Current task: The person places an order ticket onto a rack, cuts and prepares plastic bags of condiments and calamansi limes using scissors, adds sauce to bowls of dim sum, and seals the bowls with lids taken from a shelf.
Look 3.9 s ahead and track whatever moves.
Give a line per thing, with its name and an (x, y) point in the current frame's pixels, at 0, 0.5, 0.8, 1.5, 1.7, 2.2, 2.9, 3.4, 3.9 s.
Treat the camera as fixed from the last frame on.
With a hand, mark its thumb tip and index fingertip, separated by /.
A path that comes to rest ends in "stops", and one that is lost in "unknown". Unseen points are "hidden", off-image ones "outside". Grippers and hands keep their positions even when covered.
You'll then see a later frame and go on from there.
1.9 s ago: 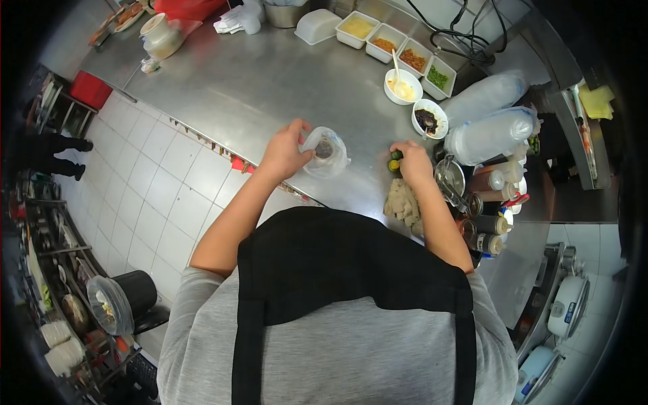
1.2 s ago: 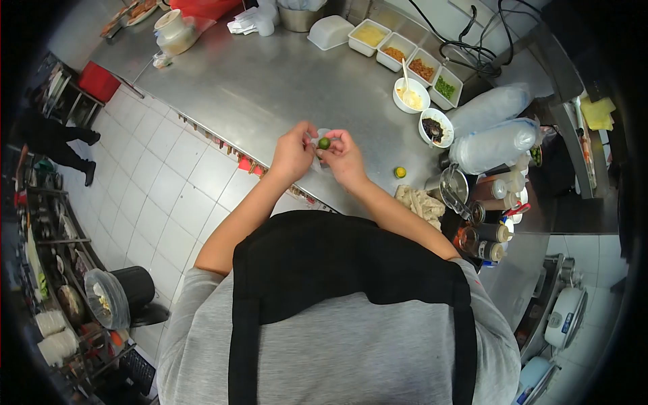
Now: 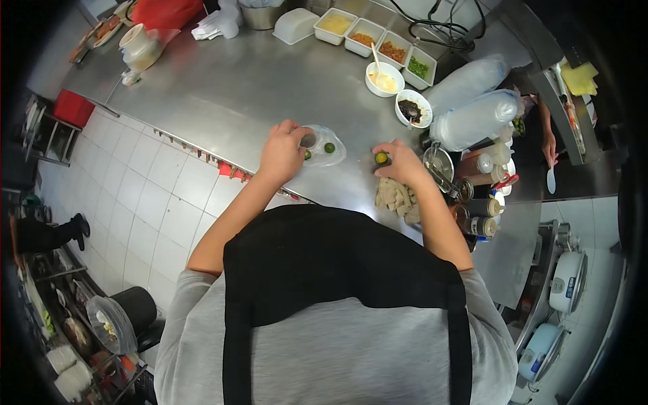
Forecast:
yellow-green calamansi lime: (381, 158) (326, 143) (324, 136) stops
left hand: (300, 149)/(309, 133) (301, 150)/(314, 129) (255, 54)/(256, 48) (306, 11)/outside (281, 4)/outside outside outside outside (213, 53)/(213, 50)
right hand: (385, 168)/(381, 154) (330, 146)/(323, 135) (380, 168)/(378, 160) (378, 186)/(386, 169) (410, 175)/(412, 165) (419, 163)/(419, 160) (416, 165)/(418, 157) (418, 167)/(421, 163) (400, 181)/(404, 169)

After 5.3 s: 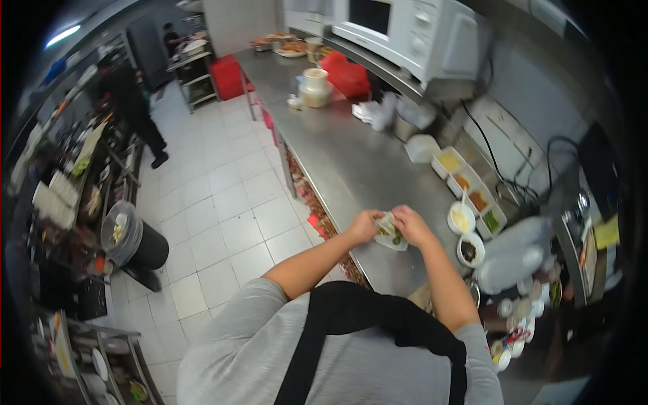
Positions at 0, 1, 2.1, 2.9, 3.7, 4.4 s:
clear plastic condiment bag: (390, 232) (385, 228) (392, 213) stops
pale yellow condiment sachet: (388, 230) (381, 233) hidden (398, 262) stops
left hand: (378, 230)/(383, 217) (383, 214)/(384, 200) (427, 260)/(444, 233) outside outside unknown
right hand: (393, 222)/(391, 217) (397, 229)/(392, 227) (425, 333)/(429, 330) outside outside unknown

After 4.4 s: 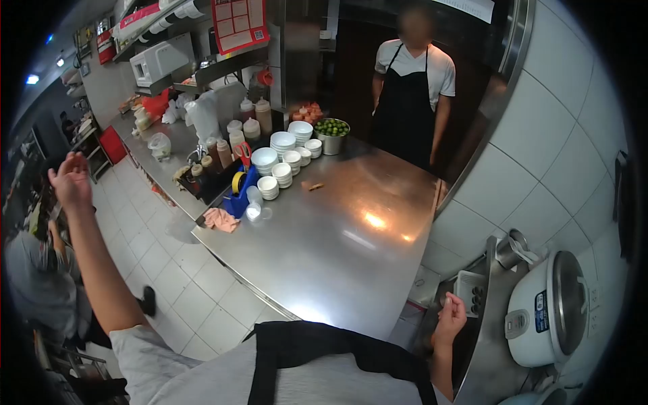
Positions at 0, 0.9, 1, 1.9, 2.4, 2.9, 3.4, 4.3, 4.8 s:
clear plastic condiment bag: (160, 146) (160, 146) (160, 146) (153, 148) (153, 146) (141, 137) (151, 149) (145, 147) (151, 148)
left hand: (68, 160)/(62, 162) (133, 297)/(137, 292) (125, 295)/(128, 290) (111, 199)/(112, 197) (149, 139)/(150, 136) (143, 127)/(143, 125) (158, 159)/(160, 150) (149, 155)/(153, 148) (155, 162)/(157, 159)
right hand: (449, 300)/(447, 297) (143, 277)/(143, 275) (130, 255)/(132, 253) (151, 143)/(153, 140) (161, 140)/(162, 138) (146, 140)/(158, 125) (141, 142)/(142, 141) (139, 138)/(140, 138) (145, 135)/(146, 131)

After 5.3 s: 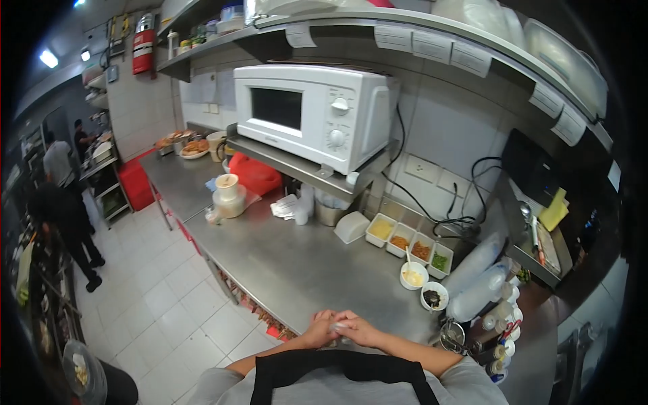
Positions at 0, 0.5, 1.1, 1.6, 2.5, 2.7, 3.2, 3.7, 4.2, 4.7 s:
clear plastic condiment bag: (337, 329) (338, 316) (368, 338) (330, 335) (347, 324) (348, 310) (351, 299) (357, 290) (345, 303) (344, 318)
left hand: (342, 333)/(343, 322) (340, 313)/(338, 310) (379, 331)/(383, 329) (331, 324)/(330, 318) (342, 313)/(345, 308) (339, 305)/(341, 301) (346, 298)/(346, 295) (350, 290)/(350, 286) (345, 295)/(342, 289) (342, 301)/(345, 304)
right hand: (338, 331)/(333, 331) (367, 310)/(365, 314) (375, 305)/(372, 296) (336, 324)/(339, 320) (354, 323)/(351, 321) (341, 320)/(347, 304) (350, 302)/(359, 283) (354, 292)/(368, 272) (351, 292)/(363, 273) (347, 301)/(355, 284)

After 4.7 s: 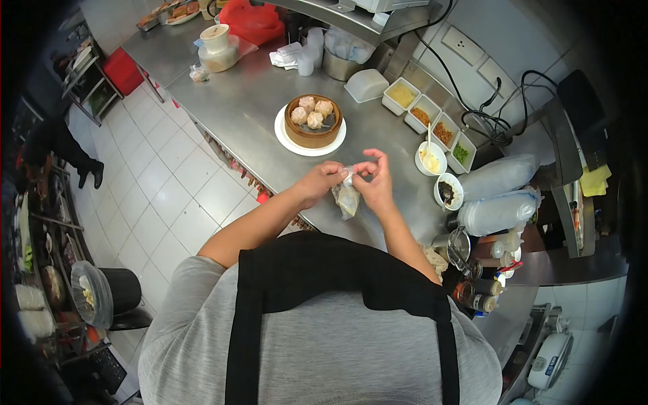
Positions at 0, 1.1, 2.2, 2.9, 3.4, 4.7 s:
clear plastic condiment bag: (346, 195) (347, 200) (346, 191) (346, 195) (347, 193) (357, 188)
left hand: (347, 173)/(350, 176) (342, 187)/(341, 181) (348, 181)/(348, 185) (346, 186)/(348, 180) (345, 192)/(346, 184) (352, 201)/(356, 195)
right hand: (353, 173)/(366, 154) (351, 186)/(351, 183) (353, 185)/(356, 181) (350, 191)/(354, 190) (349, 187)/(352, 187) (358, 199)/(362, 202)

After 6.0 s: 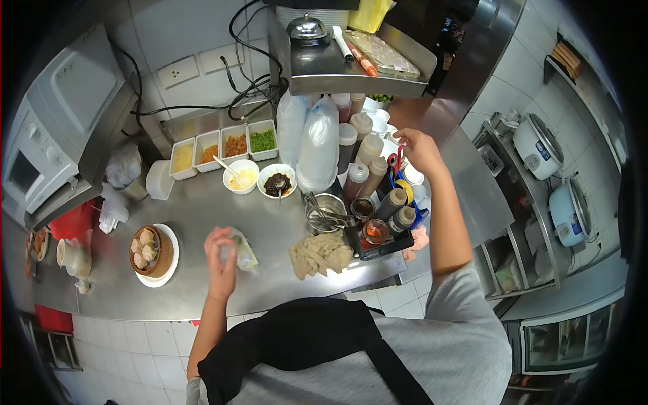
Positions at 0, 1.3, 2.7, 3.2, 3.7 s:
red-handled scissors: (397, 162) (284, 284) (434, 273) (444, 196) (404, 153)
left hand: (238, 251)/(232, 240) (219, 251)/(223, 231) (283, 337)/(291, 332) (329, 298)/(324, 294) (326, 304)/(326, 298)
right hand: (404, 147)/(396, 137) (273, 285)/(263, 293) (437, 296)/(435, 280) (458, 204)/(450, 197) (399, 135)/(402, 136)

